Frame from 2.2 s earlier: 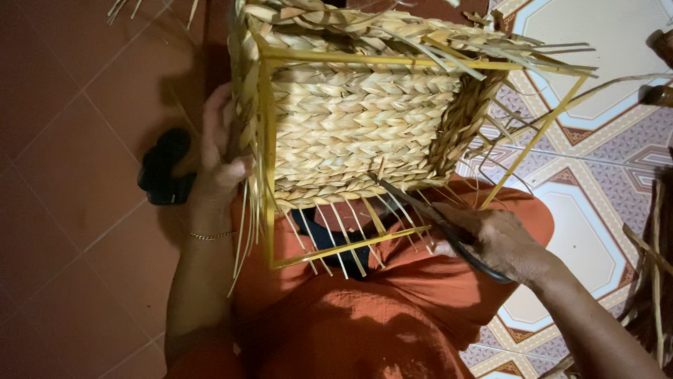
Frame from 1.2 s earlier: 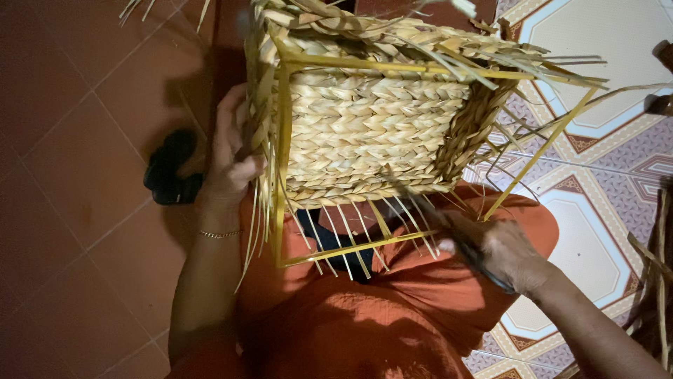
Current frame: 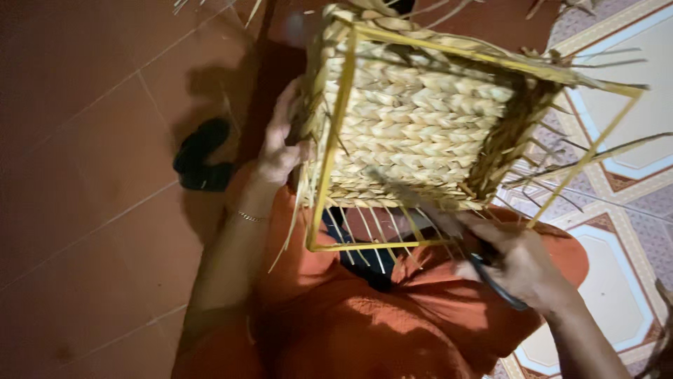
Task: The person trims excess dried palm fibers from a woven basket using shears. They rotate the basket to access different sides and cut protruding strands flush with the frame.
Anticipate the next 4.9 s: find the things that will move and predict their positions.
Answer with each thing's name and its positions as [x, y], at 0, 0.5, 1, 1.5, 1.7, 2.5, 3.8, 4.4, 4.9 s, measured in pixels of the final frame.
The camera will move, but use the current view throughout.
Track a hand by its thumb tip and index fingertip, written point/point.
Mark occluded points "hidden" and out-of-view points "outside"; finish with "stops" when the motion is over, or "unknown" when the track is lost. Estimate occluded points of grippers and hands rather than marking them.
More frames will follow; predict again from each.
woven basket with yellow wire frame: [429, 126] [407, 131] [405, 146] [408, 146] [409, 140] [413, 129] stops
black shears: [463, 234] [534, 242] [527, 224] [524, 212] [525, 217] [530, 242] [525, 238] [549, 225] [502, 234]
left hand: [317, 147]/[304, 79] [297, 145]/[288, 84] [311, 159]/[297, 92] [307, 159]/[298, 88] [314, 153]/[304, 84] [314, 137]/[317, 70] [315, 138]/[317, 70] [315, 139]/[312, 68] [317, 142]/[306, 72]
right hand: [454, 271]/[464, 213] [569, 250]/[519, 246] [561, 219]/[511, 238] [552, 199]/[523, 246] [546, 203]/[527, 253] [564, 227]/[524, 269] [549, 222]/[503, 241] [536, 256]/[574, 216] [507, 260]/[504, 214]

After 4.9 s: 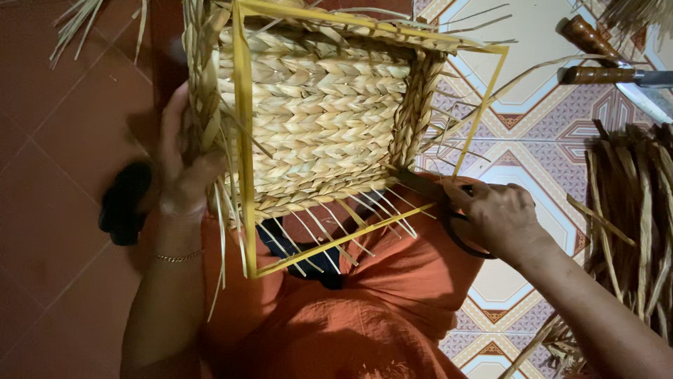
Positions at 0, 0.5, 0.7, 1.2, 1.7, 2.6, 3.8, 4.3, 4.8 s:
woven basket with yellow wire frame: [326, 121] [322, 118] [324, 118] [327, 111] [324, 97] [352, 96] [412, 99] [400, 117] [407, 131]
black shears: [444, 198] [450, 188] [478, 196] [491, 153] [478, 163] [500, 129] [546, 117] [524, 190] [468, 234]
left hand: [222, 157]/[191, 85] [217, 154]/[198, 86] [215, 146]/[203, 85] [219, 131]/[209, 73] [211, 110]/[210, 56] [229, 107]/[220, 68] [349, 168]/[362, 151] [382, 231]/[381, 229] [387, 243]/[380, 230]
right hand: [454, 221]/[442, 179] [450, 222]/[462, 179] [462, 202]/[474, 164] [480, 168]/[486, 134] [473, 189]/[487, 153] [489, 155]/[516, 118] [518, 151]/[564, 117] [522, 219]/[541, 175] [476, 263]/[476, 224]

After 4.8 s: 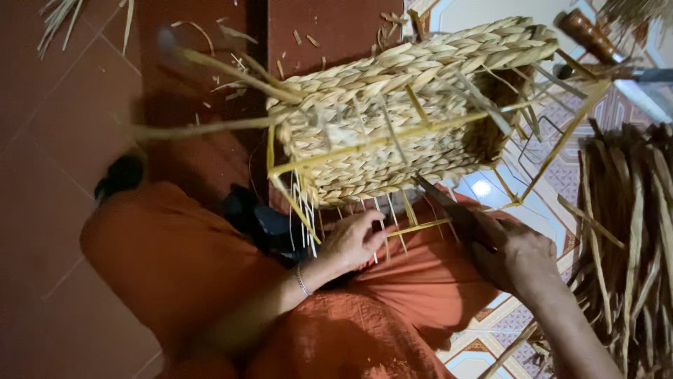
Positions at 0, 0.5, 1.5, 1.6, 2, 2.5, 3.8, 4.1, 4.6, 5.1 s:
black shears: [465, 219] [452, 221] [472, 223] [472, 223] [476, 224] [466, 222] [453, 217] [451, 214] [454, 202] [455, 199]
left hand: [386, 231]/[378, 219] [372, 181]/[382, 176] [409, 169]/[409, 170] [409, 169]/[408, 170] [401, 171]/[402, 171] [406, 169]/[405, 170] [403, 160]/[402, 159] [391, 167]/[387, 153] [242, 209]/[252, 221] [285, 186]/[288, 181]
right hand: [473, 246]/[472, 209] [461, 248]/[462, 211] [479, 249]/[483, 214] [479, 250]/[483, 216] [481, 249]/[482, 204] [473, 249]/[470, 205] [461, 241]/[467, 202] [458, 242]/[462, 199] [456, 234]/[464, 193] [460, 230]/[465, 192]

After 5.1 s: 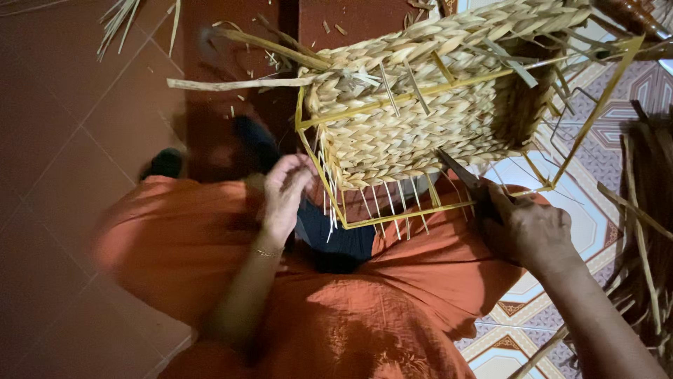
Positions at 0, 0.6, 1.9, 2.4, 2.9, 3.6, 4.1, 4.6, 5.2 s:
black shears: [480, 192] [477, 196] [418, 214] [428, 223] [430, 223] [427, 189] [393, 172] [388, 174] [400, 168]
left hand: [310, 173]/[312, 168] [328, 193]/[334, 182] [341, 201]/[345, 191] [344, 203]/[342, 194] [322, 187]/[291, 152] [330, 156]/[322, 116] [329, 155]/[321, 105] [328, 157]/[326, 107] [326, 143]/[330, 120]
right hand: [484, 223]/[490, 185] [482, 229]/[484, 188] [426, 242]/[426, 194] [442, 251]/[451, 225] [446, 249]/[441, 206] [436, 213]/[430, 172] [402, 189]/[421, 195] [397, 193]/[387, 157] [407, 188]/[419, 170]

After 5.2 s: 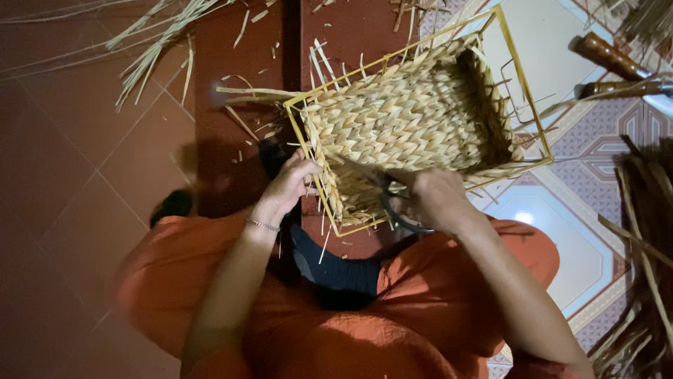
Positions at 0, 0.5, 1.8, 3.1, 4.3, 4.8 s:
woven basket with yellow wire frame: [408, 126] [402, 128] [358, 135] [351, 145] stops
black shears: [385, 184] [508, 162] [457, 225] [429, 151] [418, 134] [422, 136]
left hand: [316, 166]/[320, 146] [333, 176]/[308, 148] [291, 76]/[301, 62] [398, 108]/[397, 112] [389, 110]/[394, 113] [394, 112]/[390, 126]
right hand: [392, 202]/[402, 186] [506, 182]/[515, 152] [465, 249]/[452, 218] [424, 126]/[428, 159] [406, 121]/[413, 148] [403, 125]/[414, 156]

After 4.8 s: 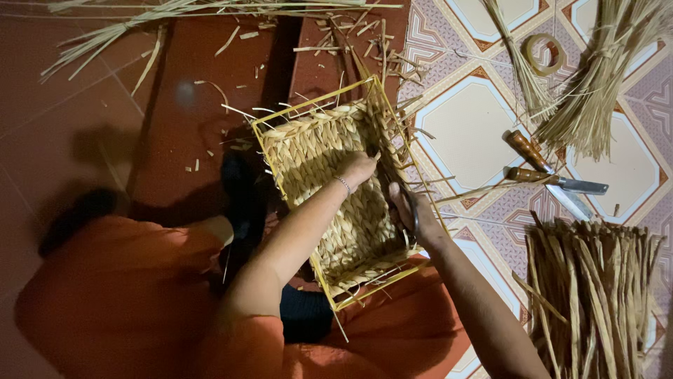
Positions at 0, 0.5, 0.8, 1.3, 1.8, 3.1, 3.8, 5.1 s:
woven basket with yellow wire frame: [339, 196] [339, 196] [339, 196] [339, 196] [339, 196] [339, 196] [339, 196] [363, 183]
black shears: [405, 198] [470, 237] [481, 260] [450, 237] [436, 231] [517, 229] [497, 223] [482, 222]
left hand: [374, 161]/[367, 171] [357, 175]/[363, 176] [383, 213]/[379, 215] [410, 229]/[402, 233] [410, 227]/[405, 235] [284, 191]/[281, 200] [265, 186]/[267, 188] [290, 154]/[300, 128]
right hand: [392, 184]/[392, 213] [465, 262]/[472, 218] [487, 283]/[483, 251] [478, 252]/[457, 225] [453, 241]/[448, 227] [513, 251]/[523, 235] [496, 237]/[504, 224] [475, 239]/[482, 226]

